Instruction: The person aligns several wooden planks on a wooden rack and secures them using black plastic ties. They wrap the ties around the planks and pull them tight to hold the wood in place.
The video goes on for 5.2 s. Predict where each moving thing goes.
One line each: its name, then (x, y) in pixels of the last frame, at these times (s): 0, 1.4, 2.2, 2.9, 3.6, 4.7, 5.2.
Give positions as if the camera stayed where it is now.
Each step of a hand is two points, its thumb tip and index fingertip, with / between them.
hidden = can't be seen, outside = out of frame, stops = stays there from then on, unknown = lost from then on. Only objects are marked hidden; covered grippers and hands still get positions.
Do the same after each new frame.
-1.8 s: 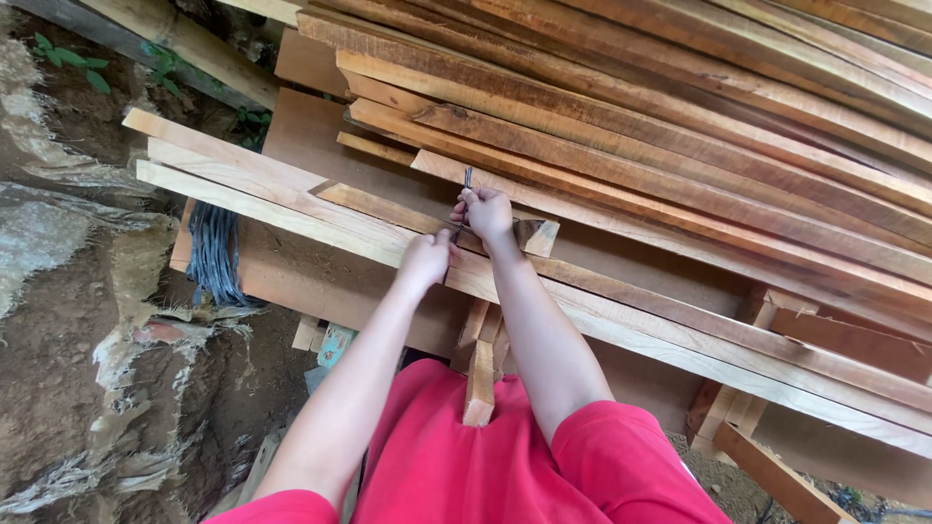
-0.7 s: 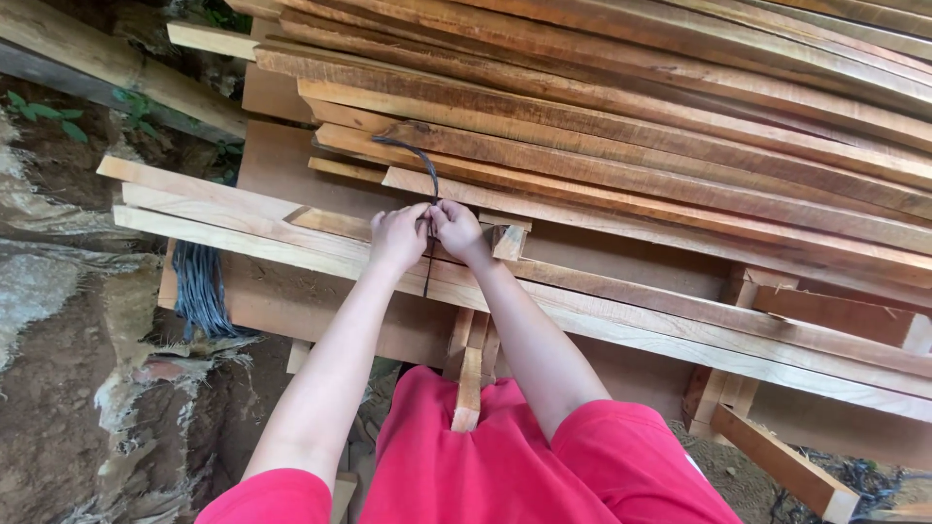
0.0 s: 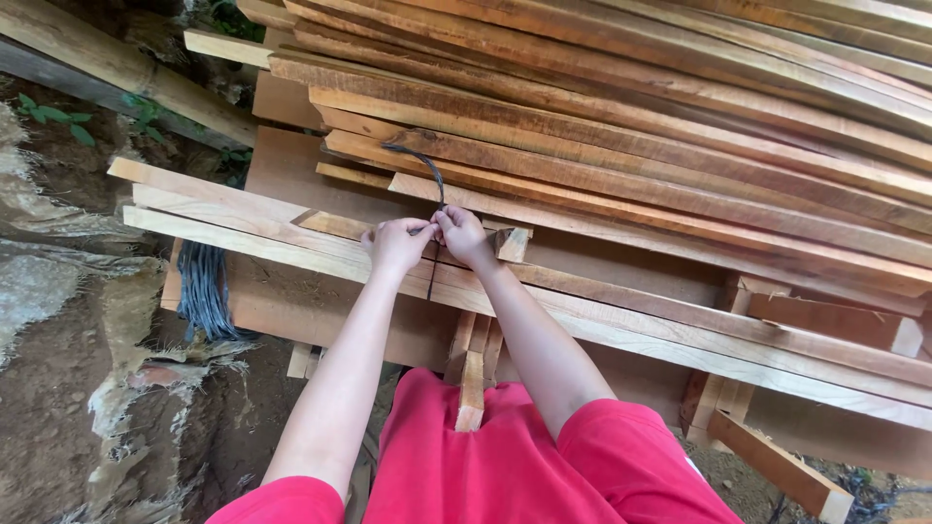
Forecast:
black plastic tie: (438, 215) (433, 232) (437, 231) (434, 243) (432, 250) (413, 259) (413, 259)
left hand: (434, 227)/(431, 227) (433, 229)/(433, 224) (433, 226)/(433, 221) (429, 207)/(428, 205) (428, 209)/(429, 210) (434, 209)/(418, 195) (449, 314)/(448, 260)
right hand: (440, 211)/(432, 224) (443, 239)/(438, 231) (444, 233)/(436, 225) (451, 258)/(443, 256) (434, 270)/(442, 271) (456, 300)/(458, 270) (499, 331)/(516, 270)

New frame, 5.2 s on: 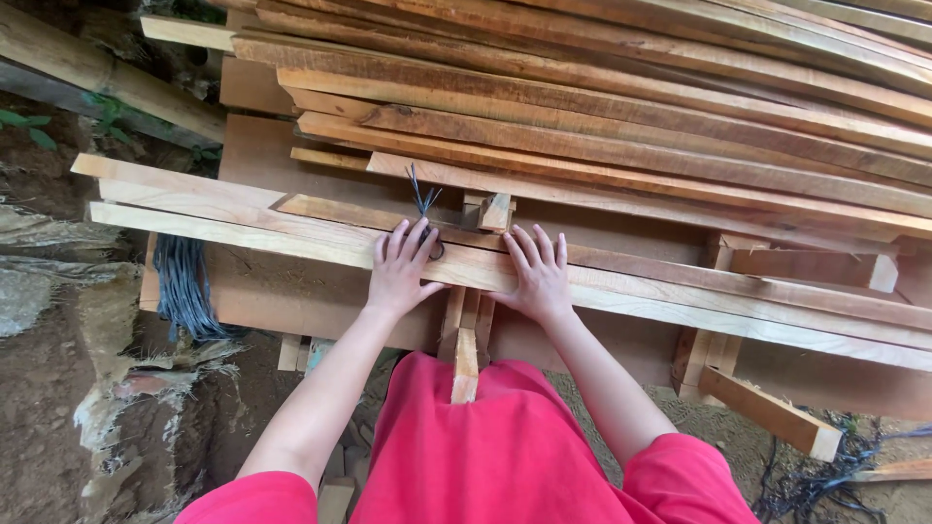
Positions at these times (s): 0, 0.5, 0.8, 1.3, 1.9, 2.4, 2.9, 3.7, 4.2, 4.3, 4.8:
black plastic tie: hidden hidden hidden hidden (239, 324) (463, 424) (662, 398) (646, 287) (651, 290) (649, 290) (654, 298)
left hand: (441, 287)/(436, 230) (399, 285)/(383, 253) (214, 330)/(218, 321) (149, 331)/(157, 310) (169, 329)/(175, 319) (353, 342)/(364, 332) (600, 379)/(585, 337) (580, 343)/(611, 281) (584, 346)/(616, 286) (583, 346)/(616, 288) (593, 349)/(618, 289)
right hand: (492, 299)/(505, 235) (433, 284)/(434, 278) (285, 291)/(287, 276) (194, 287)/(220, 280) (242, 341)/(240, 330) (458, 434)/(451, 401) (658, 411)/(657, 375) (656, 312)/(655, 302) (663, 314)/(660, 308) stops

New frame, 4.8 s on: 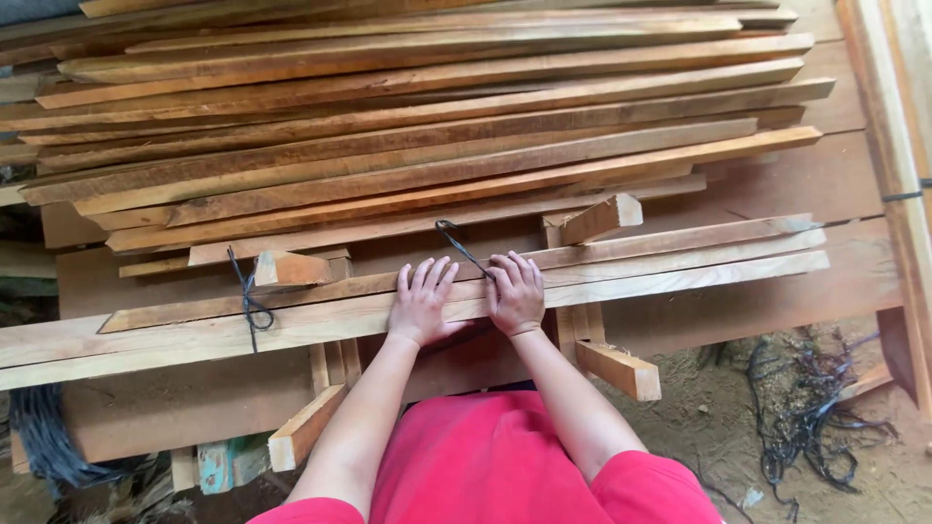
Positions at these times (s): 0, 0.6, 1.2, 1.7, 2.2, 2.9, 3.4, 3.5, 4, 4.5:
black plastic tie: (475, 261) (457, 265) (410, 351) (501, 350) (479, 364) (487, 224) (494, 260) (492, 263) (495, 273) (496, 282)
left hand: (462, 325)/(456, 265) (464, 272)/(465, 270) (481, 369)/(477, 378) (450, 245)/(448, 243) (493, 261)/(475, 265) (497, 230)/(491, 244) (506, 258)/(511, 256) (506, 259)/(511, 252) (508, 258)/(512, 243) (503, 264)/(505, 246)
right hand: (488, 276)/(487, 271) (483, 293)/(475, 283) (465, 341)/(462, 346) (506, 313)/(500, 319) (499, 321)/(501, 314) (504, 314)/(500, 329) (508, 317)/(499, 327) (510, 313)/(502, 324) (511, 304)/(507, 324) (504, 314)/(498, 330)

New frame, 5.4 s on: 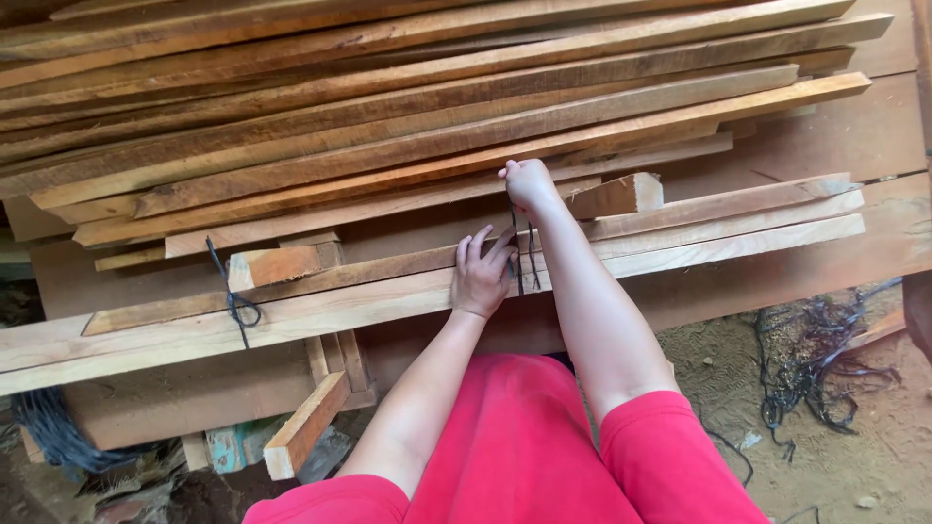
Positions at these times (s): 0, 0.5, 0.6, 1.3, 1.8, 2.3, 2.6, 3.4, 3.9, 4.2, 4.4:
black plastic tie: (517, 233) (515, 187) (520, 180) (515, 201) (517, 194) (494, 168) (506, 192) (525, 194) (510, 197) (493, 176) (487, 182)
left hand: (514, 252)/(513, 250) (508, 260)/(513, 248) (513, 256)/(514, 253) (518, 254)/(515, 251) (495, 200)/(502, 209) (536, 190)/(526, 209) (503, 234)/(504, 219) (525, 218)/(527, 219) (516, 202)/(518, 206) (527, 210)/(522, 210) (536, 221)/(535, 221)
right hand: (512, 163)/(500, 181) (565, 95)/(529, 103) (546, 140)/(529, 143) (514, 220)/(511, 231) (522, 216)/(520, 217) (522, 218)/(514, 219) (521, 211)/(516, 229) (522, 190)/(516, 187) (519, 234)/(514, 231) (511, 236)/(504, 233) (517, 238)/(509, 241)

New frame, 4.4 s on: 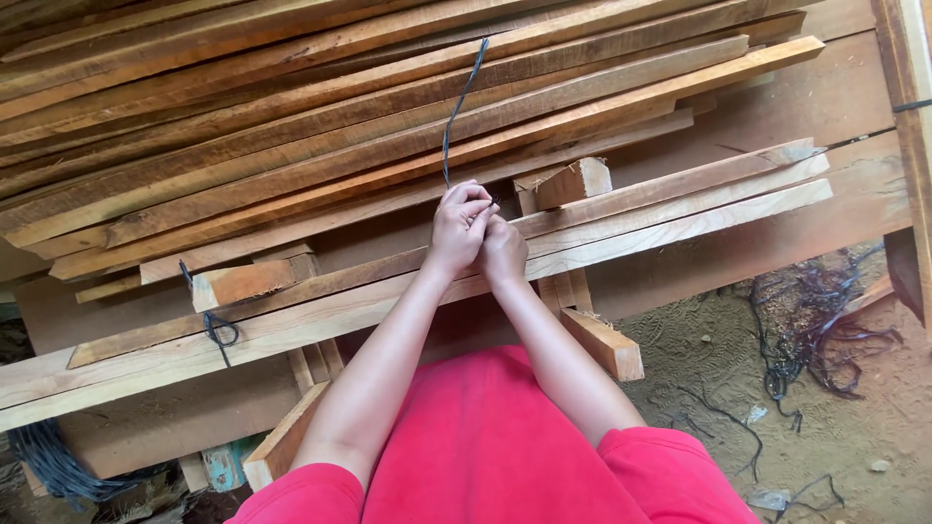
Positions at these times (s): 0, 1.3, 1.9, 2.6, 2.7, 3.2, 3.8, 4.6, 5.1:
black plastic tie: (447, 175) (463, 206) (456, 204) (462, 206) (463, 205) (459, 204) (458, 201) (455, 206) (458, 198)
left hand: (497, 208)/(497, 208) (477, 220)/(477, 219) (472, 224)/(474, 223) (472, 221)/(472, 219) (471, 222)/(472, 219) (472, 218)/(473, 217) (472, 217)/(472, 216) (470, 218)/(471, 220) (470, 202)/(478, 218)
right hand: (484, 227)/(478, 231) (485, 214)/(486, 218) (484, 225)/(478, 225) (482, 238)/(480, 246) (480, 238)/(481, 246) (475, 246)/(475, 251) (478, 243)/(474, 241) (476, 235)/(474, 213) (480, 240)/(480, 247)

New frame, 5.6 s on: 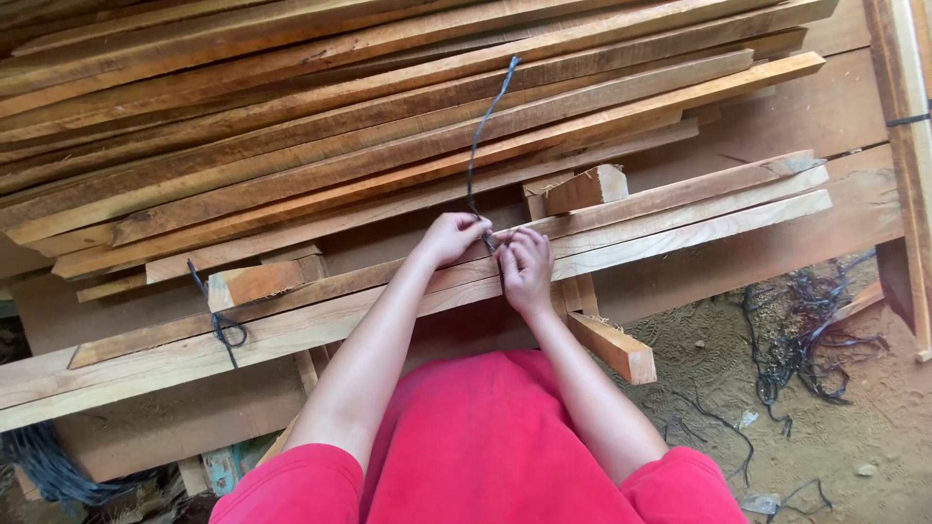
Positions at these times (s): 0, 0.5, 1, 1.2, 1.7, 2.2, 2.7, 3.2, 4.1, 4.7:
black plastic tie: (473, 208) (479, 201) (478, 201) (476, 199) (476, 198) (483, 193) (474, 196) (487, 209) (494, 203) (493, 200)
left hand: (488, 227)/(487, 231) (486, 209)/(487, 223) (479, 205)/(488, 214) (476, 204)/(485, 213) (477, 207)/(484, 216) (483, 196)/(491, 210) (477, 202)/(484, 214) (493, 230)/(491, 232) (498, 216)/(506, 226) (491, 220)/(502, 227)
right hand: (499, 248)/(495, 259) (498, 222)/(488, 235) (495, 269)/(491, 275) (491, 271)/(490, 278) (493, 279)/(491, 280) (493, 272)/(496, 274) (490, 274)/(494, 275) (500, 264)/(499, 274) (490, 267)/(491, 277) (501, 251)/(496, 265)

